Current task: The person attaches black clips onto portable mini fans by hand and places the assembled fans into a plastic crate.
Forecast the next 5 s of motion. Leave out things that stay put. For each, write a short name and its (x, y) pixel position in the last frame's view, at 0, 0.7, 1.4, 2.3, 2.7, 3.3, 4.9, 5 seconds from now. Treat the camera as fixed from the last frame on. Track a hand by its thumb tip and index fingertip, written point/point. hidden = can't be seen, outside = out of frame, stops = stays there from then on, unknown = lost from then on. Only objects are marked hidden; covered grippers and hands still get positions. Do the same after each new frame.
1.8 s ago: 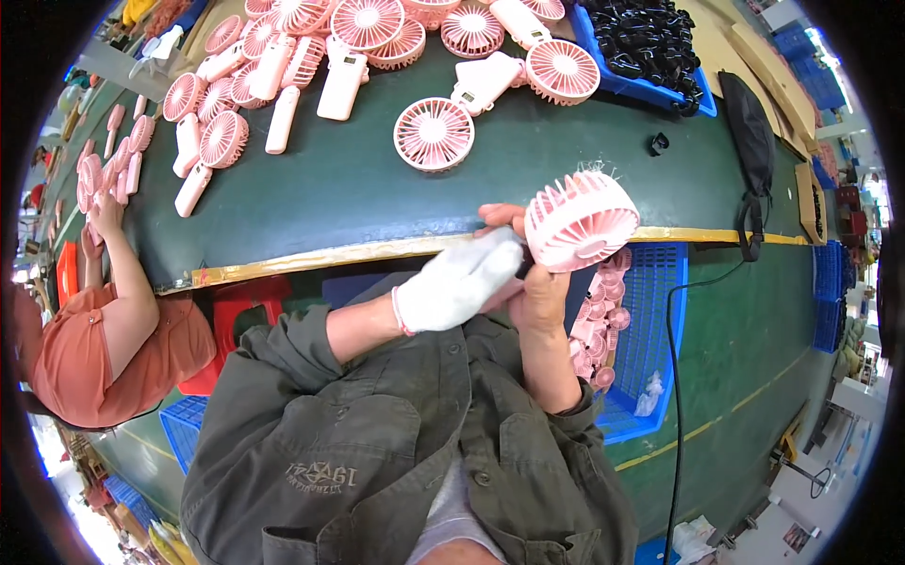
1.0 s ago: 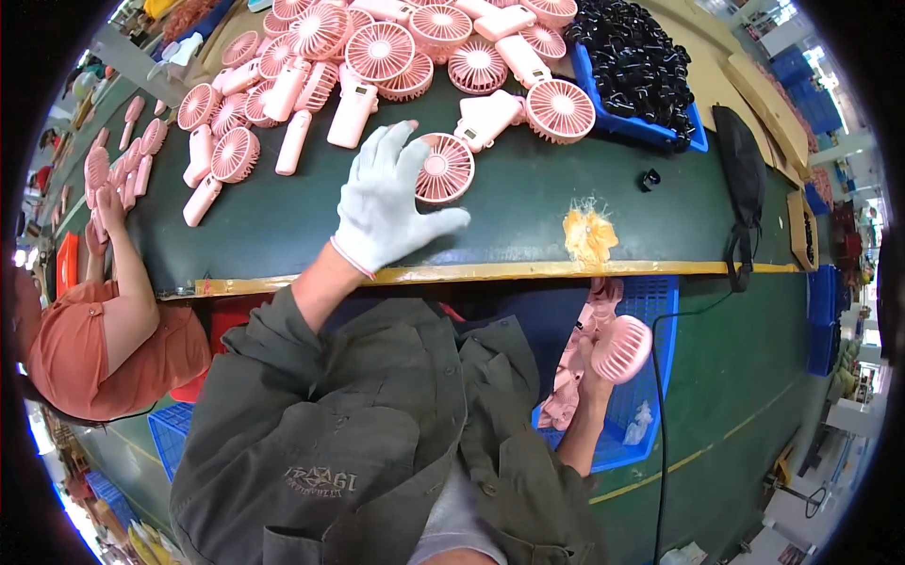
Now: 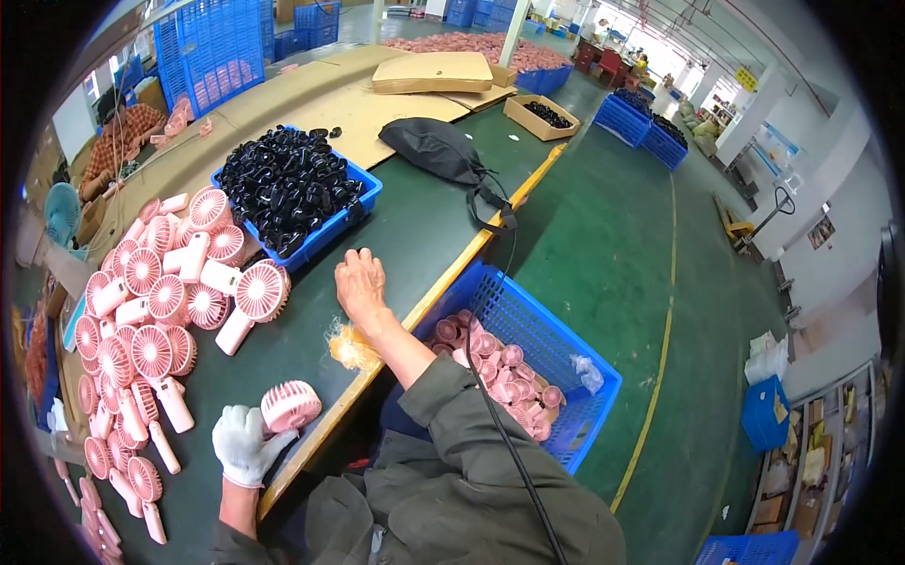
pink mini fan: (277, 411) (267, 423) (211, 434) (216, 437) (232, 439) (266, 417) (309, 437) (311, 438)
black clip: hidden hidden hidden hidden (268, 441) (299, 420) (318, 453) (318, 454)
left hand: (293, 435)/(260, 423) (274, 438)/(259, 452) (214, 454)/(225, 439) (255, 456)/(240, 432) (281, 443)/(273, 426) (307, 437)/(296, 426) (294, 440)/(339, 460) (293, 439)/(340, 461)
right hand: (345, 273)/(345, 265) (369, 291)/(368, 289) (356, 286)/(357, 285) (327, 335)/(324, 333) (288, 445)/(278, 428) (307, 405)/(304, 411) (332, 416)/(312, 441) (331, 417)/(312, 440)

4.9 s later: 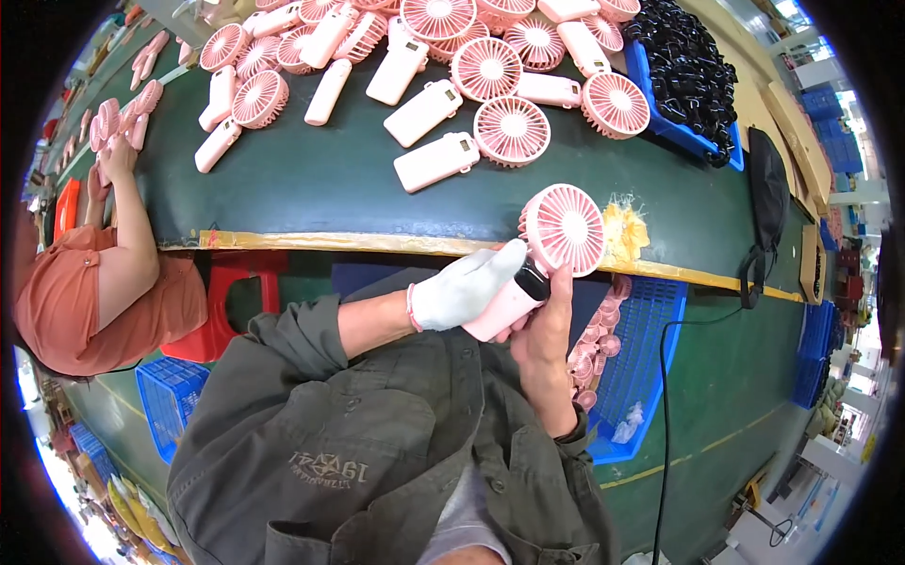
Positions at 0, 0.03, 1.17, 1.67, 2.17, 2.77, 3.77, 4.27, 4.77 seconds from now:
pink mini fan: (539, 258) (539, 261) (597, 293) (609, 333) hidden hidden hidden hidden hidden
pink mini fan: (481, 144) (481, 144) (481, 144) (517, 139) (517, 145) (508, 171) (361, 96) (414, 126) (454, 180)
black clip: (532, 281) (532, 282) (570, 297) hidden hidden hidden hidden hidden hidden
black clip: hidden hidden hidden hidden hidden hidden hidden (522, 188) (479, 222)
left hand: (524, 243)/(530, 304) (523, 242)/(529, 305) (547, 304)/(547, 287) (474, 186)/(455, 152) (501, 195)/(476, 164) (507, 202)/(480, 187) (423, 144)/(416, 124) (473, 191)/(473, 183) (492, 241)/(485, 217)
right hand: (572, 266)/(511, 252) (571, 267)/(512, 253) (576, 302)/(580, 261) (589, 330)/(596, 329) (659, 98)/(671, 92) (665, 91)/(670, 88) (586, 67)/(587, 63) (519, 196)/(531, 167) (491, 234)/(490, 214)

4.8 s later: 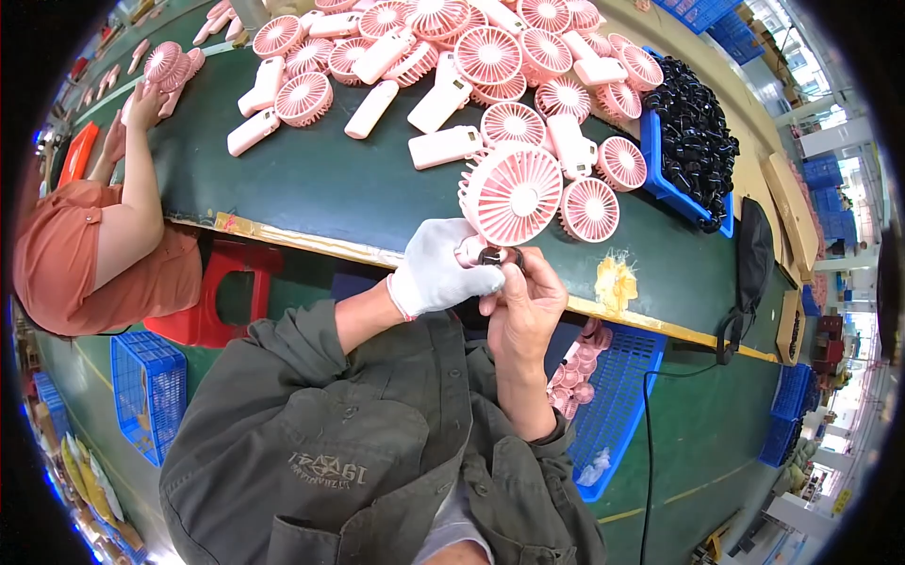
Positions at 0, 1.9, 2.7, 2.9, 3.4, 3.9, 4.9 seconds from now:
pink mini fan: (501, 216) (548, 270) (576, 313) (599, 371) (567, 382) hidden hidden
pink mini fan: (485, 138) (485, 138) (485, 138) (485, 138) (494, 210) (503, 245) (501, 246)
black clip: (496, 256) (519, 275) (552, 319) hidden hidden hidden hidden
left hand: (503, 275)/(498, 253) (523, 240)/(520, 304) (536, 319)/(527, 337) (520, 332)/(528, 304) (478, 241)/(469, 208) (484, 271)/(476, 239) (486, 264)/(485, 235)
right hand: (506, 268)/(506, 250) (530, 272)/(524, 257) (538, 333)/(540, 289) (565, 357)/(586, 337) (558, 390)/(564, 387) (669, 189)/(680, 186) (708, 150)/(707, 163)

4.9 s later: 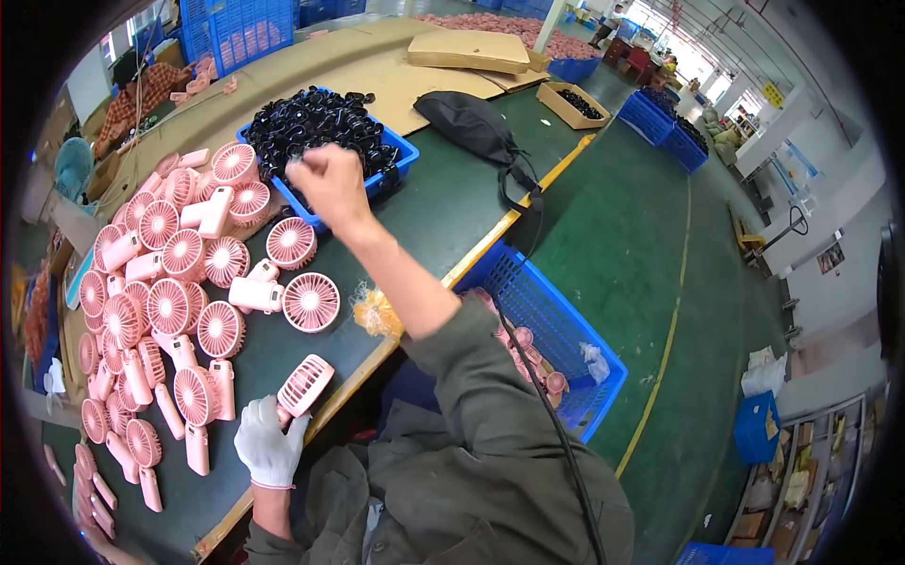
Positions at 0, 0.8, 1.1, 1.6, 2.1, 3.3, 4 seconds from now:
pink mini fan: (293, 398) (245, 399) (261, 400) (253, 400) (308, 401) (360, 428) (397, 460)
black clip: hidden (314, 388) (274, 431) (270, 427) (316, 404) (359, 442) (390, 478)
left hand: (302, 416)/(278, 407) (255, 414)/(272, 398) (264, 416)/(292, 407) (279, 416)/(292, 432) (283, 407)/(335, 417) (400, 463)/(390, 457) (428, 495)/(421, 484)
right hand: (292, 168)/(309, 170) (315, 405)/(319, 388) (285, 442)/(278, 432) (303, 419)/(301, 412) (334, 372)/(309, 410) (366, 416)/(339, 434) (395, 487)/(381, 467)

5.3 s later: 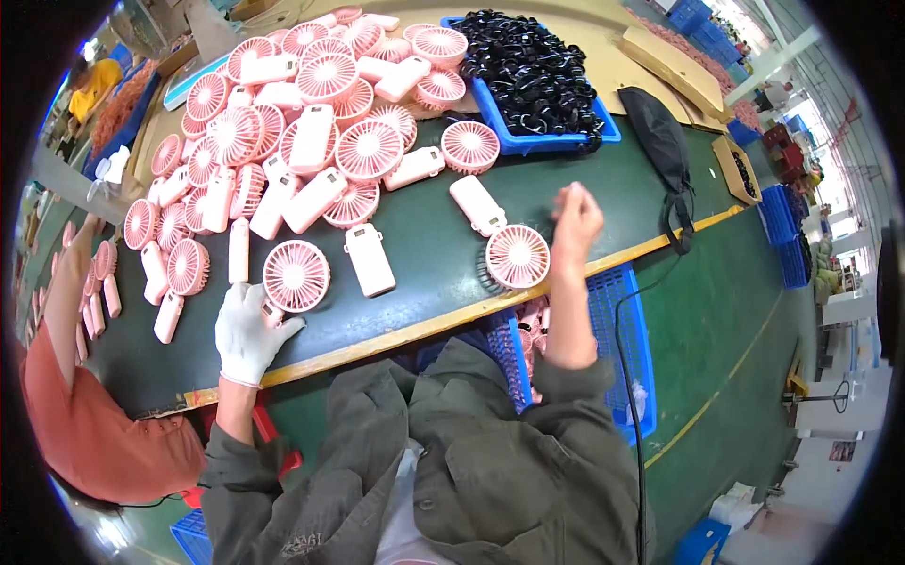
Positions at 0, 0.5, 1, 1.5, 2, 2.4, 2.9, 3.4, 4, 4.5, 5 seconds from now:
pink mini fan: (284, 291) (310, 323) (310, 332) (251, 324) (327, 316) (307, 339) (358, 294) (419, 292) (547, 345) (557, 343) hidden
pink mini fan: (502, 236) (502, 236) (502, 236) (502, 236) (502, 236) (502, 236) (502, 236) (502, 236) (502, 236) (471, 251) (440, 283)
black clip: hidden hidden hidden (320, 348) (321, 354) (306, 376) (363, 321) (401, 317) (523, 350) hidden hidden
left hand: (292, 322)/(266, 303) (320, 343)/(287, 328) (313, 347)/(283, 340) (262, 344)/(280, 322) (327, 346)/(344, 352) (321, 361)/(335, 379) (329, 305)/(378, 333) (373, 288)/(418, 334) (457, 310)/(441, 281) (478, 271)/(470, 231) (462, 307)/(436, 287)
right hand: (575, 184)/(560, 188) (603, 145)/(613, 146) (592, 112)/(599, 115) (331, 361)/(333, 343) (341, 374)/(333, 362) (351, 375)/(359, 372) (393, 299)/(351, 306) (407, 303)/(390, 297) (517, 354)/(530, 330) (561, 326)/(555, 331) (575, 143)/(583, 129)

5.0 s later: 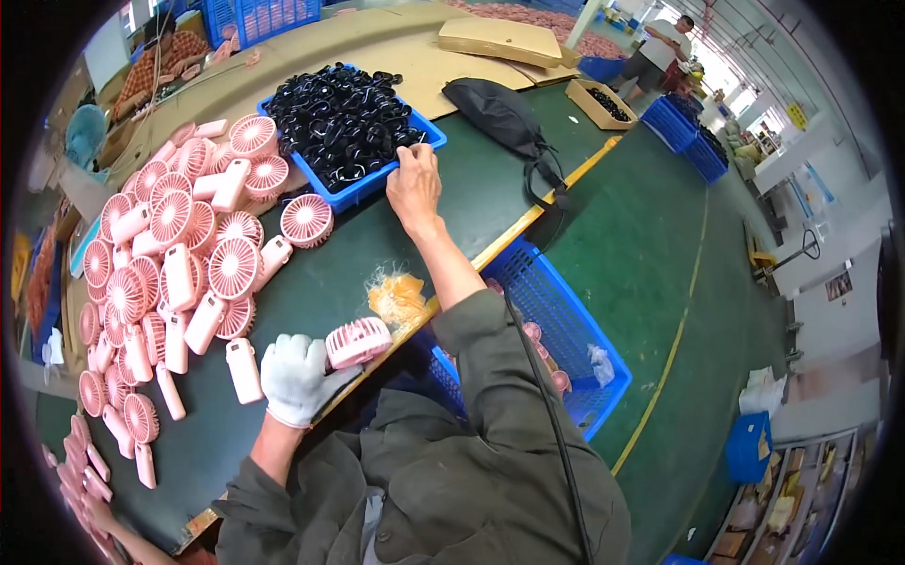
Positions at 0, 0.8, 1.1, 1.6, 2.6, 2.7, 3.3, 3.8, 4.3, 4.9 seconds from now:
pink mini fan: (339, 350) (311, 351) (274, 345) (269, 374) (321, 376) (321, 374) (369, 365) (421, 341) (460, 350) hidden
pink mini fan: (238, 340) (238, 340) (238, 340) (238, 340) (238, 340) (238, 340) (238, 340) (237, 340) (233, 365) (270, 380)
black clip: hidden (372, 247) (351, 352) (299, 401) (336, 393) (330, 389) (377, 382) (430, 352) (466, 363) hidden
left hand: (353, 368)/(320, 361) (320, 370)/(299, 384) (309, 367)/(317, 354) (314, 393)/(305, 386) (299, 375)/(349, 401) (302, 374)/(350, 397) (351, 388)/(376, 391) (253, 365)/(229, 353) (244, 387)/(224, 367) (272, 406)/(253, 391)
right hand: (400, 167)/(402, 150) (369, 252)/(376, 253) (357, 362)/(355, 342) (321, 381)/(319, 393) (317, 402)/(314, 364) (325, 393)/(314, 374) (368, 402)/(350, 370) (418, 377)/(410, 344) (452, 385)/(447, 357) (397, 306)/(401, 306)

